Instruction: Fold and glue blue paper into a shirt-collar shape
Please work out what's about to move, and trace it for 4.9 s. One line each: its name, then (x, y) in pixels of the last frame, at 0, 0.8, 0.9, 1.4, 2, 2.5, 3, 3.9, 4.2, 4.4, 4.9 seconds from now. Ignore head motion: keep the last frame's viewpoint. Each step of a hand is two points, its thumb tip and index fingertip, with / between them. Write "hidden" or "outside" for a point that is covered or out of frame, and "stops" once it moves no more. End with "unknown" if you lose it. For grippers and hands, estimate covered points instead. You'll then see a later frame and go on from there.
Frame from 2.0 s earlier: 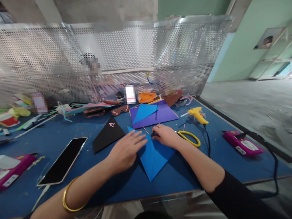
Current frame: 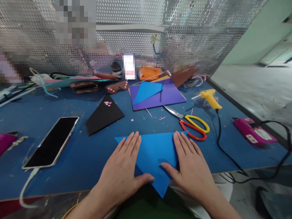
large blue folded paper triangle: (155, 155) (151, 151) (152, 148) (145, 149) (146, 150) (145, 147) (145, 147) (146, 150) stops
left hand: (153, 177)/(144, 137) (146, 188)/(158, 179) (152, 194)/(161, 175) (148, 185)/(160, 174) (142, 182)/(159, 172) (147, 179)/(159, 166) (148, 179)/(159, 165) (132, 178)/(126, 147) (128, 174)/(125, 147) (122, 168)/(114, 142) (118, 167)/(108, 142)
right hand: (162, 161)/(174, 133) (160, 160)/(171, 134) (159, 157)/(169, 134) (161, 163)/(164, 139) (176, 160)/(177, 140) (166, 175)/(167, 150) (176, 159)/(169, 139) (161, 177)/(152, 160) stops

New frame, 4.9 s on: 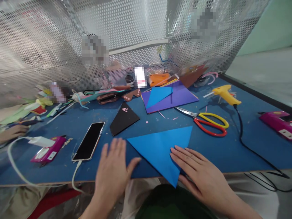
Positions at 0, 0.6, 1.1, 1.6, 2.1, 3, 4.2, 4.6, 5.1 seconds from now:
large blue folded paper triangle: (163, 147) (164, 148) (163, 148) (161, 146) (158, 145) (162, 146) (169, 146) (167, 138) (158, 141)
tiny pink paper square: (147, 122) (147, 122) (146, 122) (145, 123) (125, 113) stops
left hand: (139, 160)/(129, 139) (165, 178)/(162, 156) (165, 180)/(161, 156) (164, 179)/(161, 156) (156, 166)/(160, 157) (165, 172)/(163, 153) (170, 159)/(179, 153) (159, 129)/(162, 124) (159, 108)/(159, 109)
right hand: (179, 173)/(168, 154) (181, 164)/(168, 154) (148, 121)/(147, 121) (148, 123)/(148, 123) (122, 111)/(124, 107) (183, 144)/(174, 138) (187, 146)/(174, 142) (189, 133)/(184, 135) (197, 129)/(195, 136)

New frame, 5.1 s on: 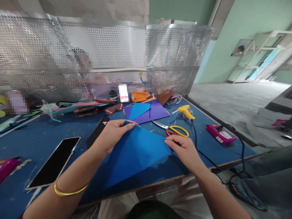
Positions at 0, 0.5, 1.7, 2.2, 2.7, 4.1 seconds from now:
large blue folded paper triangle: (135, 152) (137, 160) (142, 169) (146, 154) (146, 150) (147, 134)
left hand: (136, 123)/(137, 124) (144, 131)/(144, 133) (143, 135)/(144, 142) (145, 139)/(136, 145) (143, 141)/(137, 144) unknown
right hand: (165, 140)/(165, 146) (162, 146)/(161, 150) (148, 143)/(149, 148) (155, 137)/(156, 142) (160, 139)/(163, 144) (177, 143)/(172, 142)

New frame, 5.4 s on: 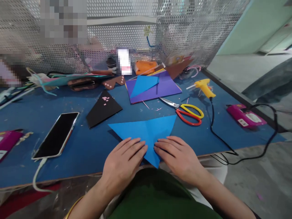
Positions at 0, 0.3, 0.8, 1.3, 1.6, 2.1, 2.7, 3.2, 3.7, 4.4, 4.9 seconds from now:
left hand: (143, 154)/(148, 148) (143, 154)/(147, 151) (142, 145)/(142, 149) (142, 144)/(141, 151) (143, 145)/(143, 151) (143, 145)/(143, 151) (142, 144)/(140, 150) (141, 144)/(138, 151) (141, 145)/(138, 152) (141, 144)/(138, 152) (141, 144)/(140, 149)
right hand: (161, 154)/(153, 150) (162, 150)/(155, 147) (160, 142)/(160, 147) (158, 143)/(162, 147) (157, 143)/(160, 148) (157, 144)/(158, 148) (156, 142)/(162, 147) stops

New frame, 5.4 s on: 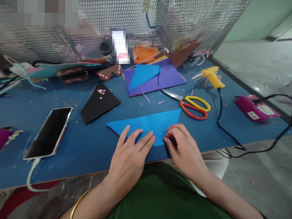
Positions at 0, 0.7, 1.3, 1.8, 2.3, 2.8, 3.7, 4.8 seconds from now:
large blue folded paper triangle: (148, 126) (147, 127) (146, 128) (146, 129) (146, 131) (146, 128) (138, 106) (147, 83)
left hand: (146, 150)/(157, 139) (153, 166)/(154, 146) (158, 167)/(155, 145) (154, 167)/(151, 146) (151, 176)/(148, 151) (159, 164)/(157, 143) (149, 119)/(142, 118) (146, 97)/(140, 108)
right hand: (167, 137)/(166, 140) (157, 165)/(151, 147) (162, 163)/(154, 148) (163, 162)/(158, 147) (163, 161)/(158, 147) (165, 155)/(158, 145) (171, 128)/(167, 120) (160, 95)/(162, 104)

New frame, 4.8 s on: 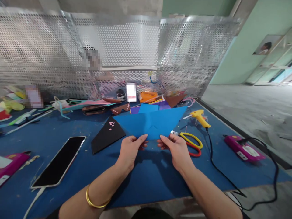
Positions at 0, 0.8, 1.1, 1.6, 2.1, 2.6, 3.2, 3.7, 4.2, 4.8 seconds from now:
large blue folded paper triangle: (151, 123) (141, 121) (139, 120) (135, 119) (128, 115) (129, 117) (129, 119) stops
red and yellow handled scissors: (185, 139) (181, 138) (181, 137) (182, 141) (166, 156) (158, 155) stops
left hand: (149, 134)/(144, 142) (145, 132)/(145, 134) (144, 131)/(144, 133) (140, 129)/(140, 131) (134, 125)/(133, 128) (136, 127)/(135, 130) (138, 128)/(136, 131) stops
right hand: (159, 134)/(161, 140) (180, 144)/(177, 137) (191, 144)/(183, 135) (188, 149)/(178, 134) (161, 166)/(161, 151) (151, 159)/(150, 151) (147, 159)/(149, 150) stops

